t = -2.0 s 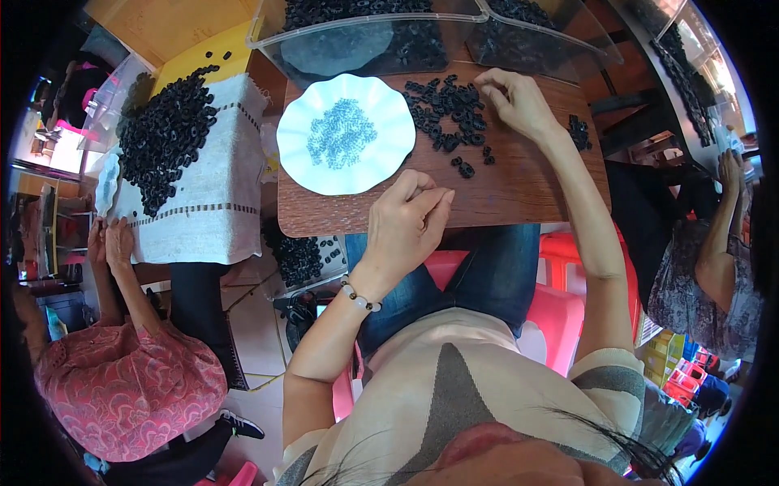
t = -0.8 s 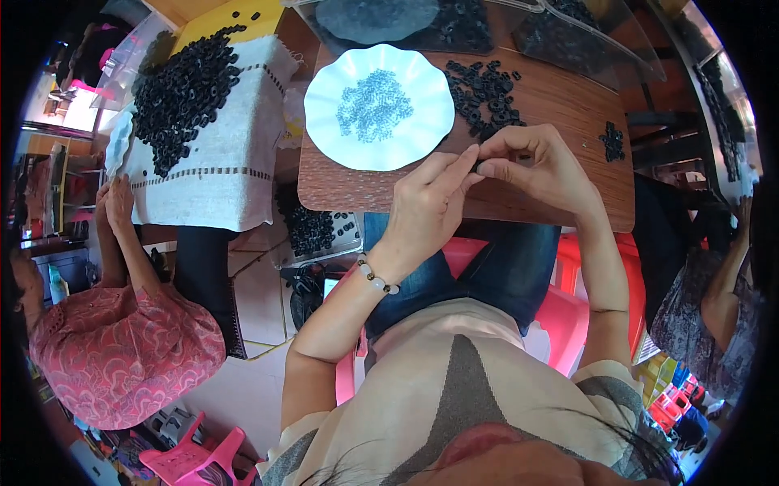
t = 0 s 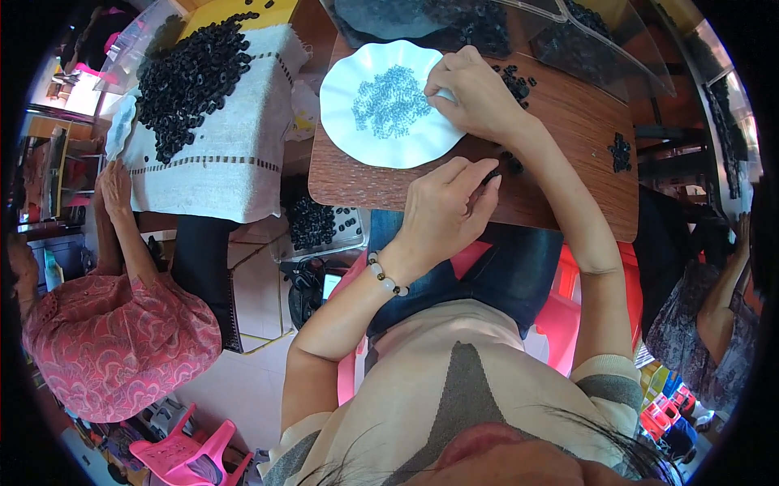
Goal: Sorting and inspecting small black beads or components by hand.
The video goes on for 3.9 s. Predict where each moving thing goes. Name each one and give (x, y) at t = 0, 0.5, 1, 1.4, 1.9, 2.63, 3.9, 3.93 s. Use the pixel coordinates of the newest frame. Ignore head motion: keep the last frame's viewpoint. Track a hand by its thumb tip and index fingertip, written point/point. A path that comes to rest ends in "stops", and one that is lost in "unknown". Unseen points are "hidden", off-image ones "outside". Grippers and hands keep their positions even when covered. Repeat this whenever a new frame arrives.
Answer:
black plastic cord lock housing: (492, 175) (481, 161) (473, 151) (483, 164) (490, 169) (500, 192) (490, 173) (492, 174)
small metal spring: hidden (438, 88) (494, 156) (494, 164) hidden hidden hidden hidden
left hand: (490, 184)/(493, 165) (484, 169)/(485, 149) (461, 145)/(482, 140) (481, 163)/(488, 150) (480, 165)/(494, 162) (499, 204)/(507, 186) (489, 184)/(497, 158) (490, 184)/(498, 158)
right hand: (438, 96)/(433, 91) (448, 94)/(448, 89) (508, 159)/(506, 164) (501, 168)/(502, 171) (501, 177)/(500, 155) (519, 169)/(511, 149) (519, 177)/(511, 163) (518, 178)/(509, 165)

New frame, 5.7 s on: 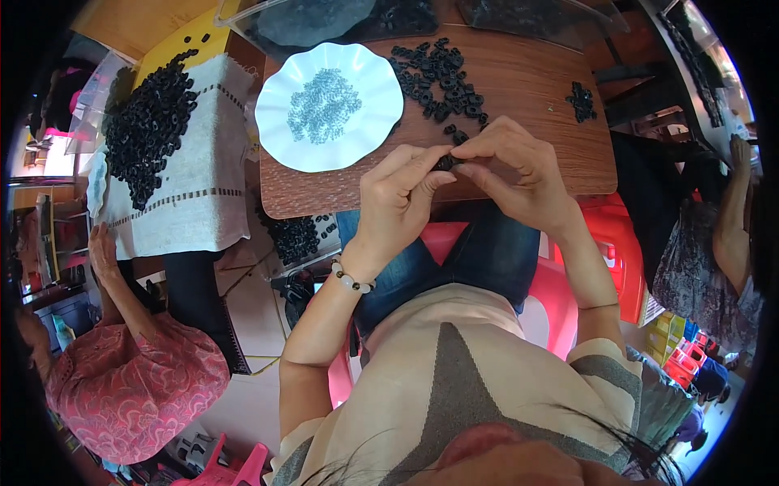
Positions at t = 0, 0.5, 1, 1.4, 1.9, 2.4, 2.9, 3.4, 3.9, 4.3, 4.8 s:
black plastic cord lock housing: (444, 163) (444, 162) (441, 161) (440, 162) (442, 169) (447, 173) (443, 165) (456, 179) (457, 185) (447, 168) (447, 157)
black plastic cord lock plunger: (455, 160) (457, 162) (452, 162) (452, 162) (451, 167) (455, 170) (456, 162) (464, 176) (457, 165) (450, 157) (452, 146)
left hand: (444, 175)/(448, 147) (440, 171)/(451, 143) (438, 172)/(446, 141) (436, 173)/(444, 146) (434, 178)/(444, 156) (441, 183)/(450, 159) (440, 176)/(448, 151) (439, 188)/(457, 163) (446, 196)/(459, 168) (442, 189)/(438, 158) (444, 180)/(437, 151)
right hand: (467, 166)/(458, 146) (468, 166)/(458, 160) (461, 164)/(456, 156) (461, 162)/(456, 154) (458, 171)/(461, 166) (462, 173)/(460, 173) (472, 158)/(452, 154) (480, 163)/(432, 175) (477, 167)/(437, 181) (481, 132)/(442, 175) (450, 155)/(454, 158)

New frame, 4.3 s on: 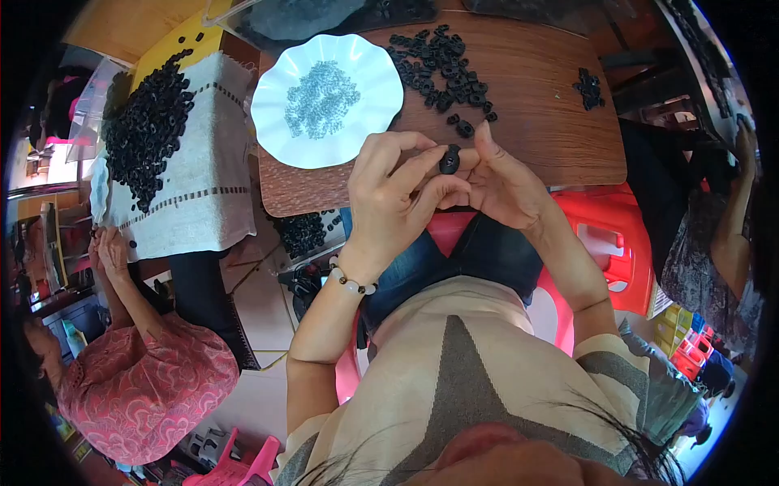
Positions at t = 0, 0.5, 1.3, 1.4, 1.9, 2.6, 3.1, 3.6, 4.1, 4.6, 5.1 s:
black plastic cord lock housing: hidden hidden hidden (459, 43) (441, 103) (433, 156) (444, 159) (442, 156) (398, 127) (409, 135) (415, 138)
small metal spring: hidden hidden hidden hidden hidden hidden hidden (344, 102) (403, 100) (418, 130) hidden
left hand: (446, 182)/(440, 151) (447, 173)/(438, 144) (437, 159)/(435, 151) (435, 160)/(434, 151) (429, 153)/(419, 118) (438, 165)/(432, 144) (444, 168)/(441, 147) (443, 166)/(438, 144) (406, 137)/(394, 108) (411, 143)/(409, 114) (416, 147)/(415, 121)
right hand: (484, 123)/(444, 168) (453, 147)/(457, 150) (465, 38)/(466, 27) (461, 49)/(462, 34) (453, 106)/(443, 87) (405, 89)/(400, 82) (359, 108)/(352, 105) (353, 101)/(351, 95) (408, 98)/(405, 102) (425, 130)/(426, 131) (433, 117)/(431, 115)

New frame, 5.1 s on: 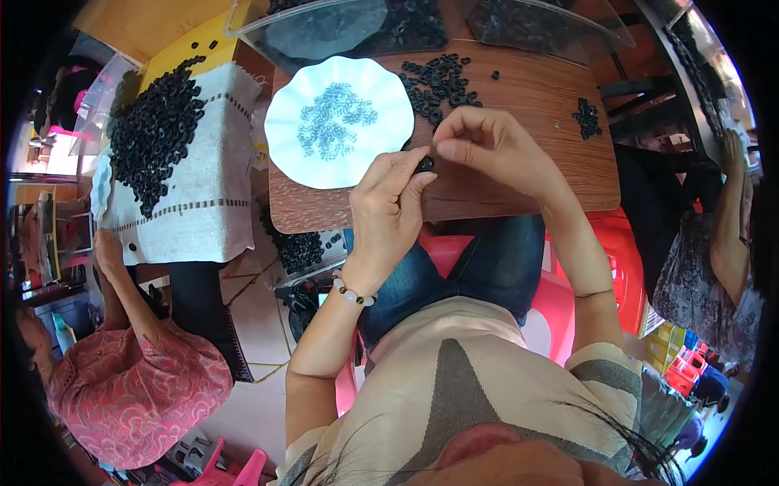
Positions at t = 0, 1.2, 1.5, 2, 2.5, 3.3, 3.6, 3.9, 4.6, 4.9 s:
black plastic cord lock housing: (425, 164) (430, 164) (433, 167) (434, 168) (444, 181) (442, 174) (441, 176) (442, 177) (446, 179) (454, 183)
black plastic cord lock plunger: hidden (444, 162) (444, 166) (444, 166) (450, 179) (451, 171) (449, 175) (451, 176) (458, 175) (467, 181)
left hand: (425, 173)/(427, 148) (428, 174)/(431, 147) (428, 176)/(433, 150) (425, 179)/(435, 153) (428, 186)/(445, 166) (441, 185)/(447, 155) (438, 185)/(444, 157) (429, 183)/(444, 163) (443, 188)/(449, 165) (446, 194)/(455, 167)
right hand: (442, 145)/(440, 142) (455, 162)/(445, 152) (454, 169)/(446, 160) (454, 170)/(449, 163) (457, 180)/(461, 178) (458, 174)/(452, 166) (458, 176)/(453, 170) (458, 182)/(456, 178) (471, 175)/(460, 162) (479, 171)/(449, 170)

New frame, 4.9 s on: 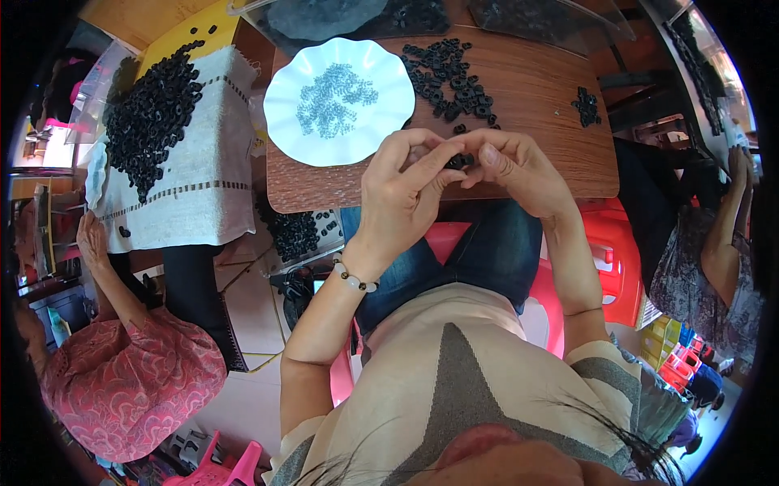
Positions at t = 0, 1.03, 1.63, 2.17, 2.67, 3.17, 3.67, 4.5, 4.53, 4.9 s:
black plastic cord lock housing: (455, 162) (454, 163) (477, 106) hidden hidden hidden hidden hidden hidden hidden
black plastic cord lock housing: hidden hidden hidden hidden (456, 69) (438, 123) (418, 138) (446, 157) stops
left hand: (446, 173)/(456, 145) (454, 184)/(450, 151) (450, 173)/(445, 142) (450, 165)/(450, 155) (441, 163)/(439, 156) (432, 148)/(422, 116) (425, 144)/(422, 129) (460, 169)/(449, 135) stops
right hand: (480, 149)/(450, 149) (495, 128)/(444, 156) (480, 107)/(484, 108) (519, 18)/(513, 13) (455, 74)/(461, 60) (448, 137)/(445, 110) (442, 131)/(432, 110) (366, 112)/(362, 110) stops

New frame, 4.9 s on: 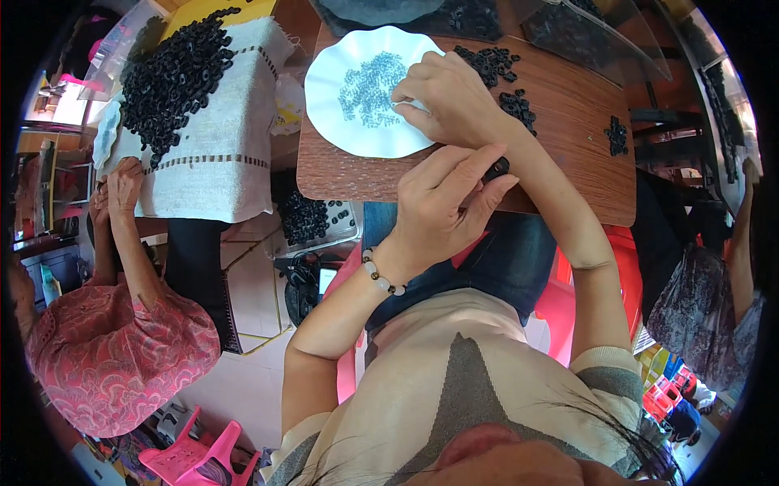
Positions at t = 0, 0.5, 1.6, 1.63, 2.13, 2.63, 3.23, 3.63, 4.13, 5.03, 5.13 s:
black plastic cord lock housing: (498, 168) (495, 159) (481, 154) (481, 153) (480, 154) (481, 155) (481, 154) (483, 157) (479, 156) (486, 167) (490, 169)
small metal spring: (394, 102) (409, 95) hidden hidden hidden hidden hidden hidden hidden hidden hidden
black plastic cord lock plunger: hidden hidden hidden hidden (510, 59) (522, 86) (506, 154) (498, 159) (492, 160) (496, 165) (499, 167)
left hand: (509, 182)/(503, 147) (501, 173)/(501, 137) (482, 165)/(484, 138) (481, 166)/(483, 138) (484, 166)/(485, 140) (486, 166)/(486, 141) (482, 165)/(485, 142) (484, 167)/(488, 145) (481, 166)/(486, 142) (480, 174)/(494, 151) (479, 174)/(495, 153)
right hand: (405, 104)/(402, 101) (423, 97)/(420, 94) (511, 126)/(502, 125) (517, 110)/(509, 109) (518, 60)/(513, 52) (526, 89)/(526, 82) (515, 161)/(505, 145) (508, 161)/(497, 146) (504, 165)/(495, 150) (505, 173)/(499, 165) (507, 173)/(502, 167)

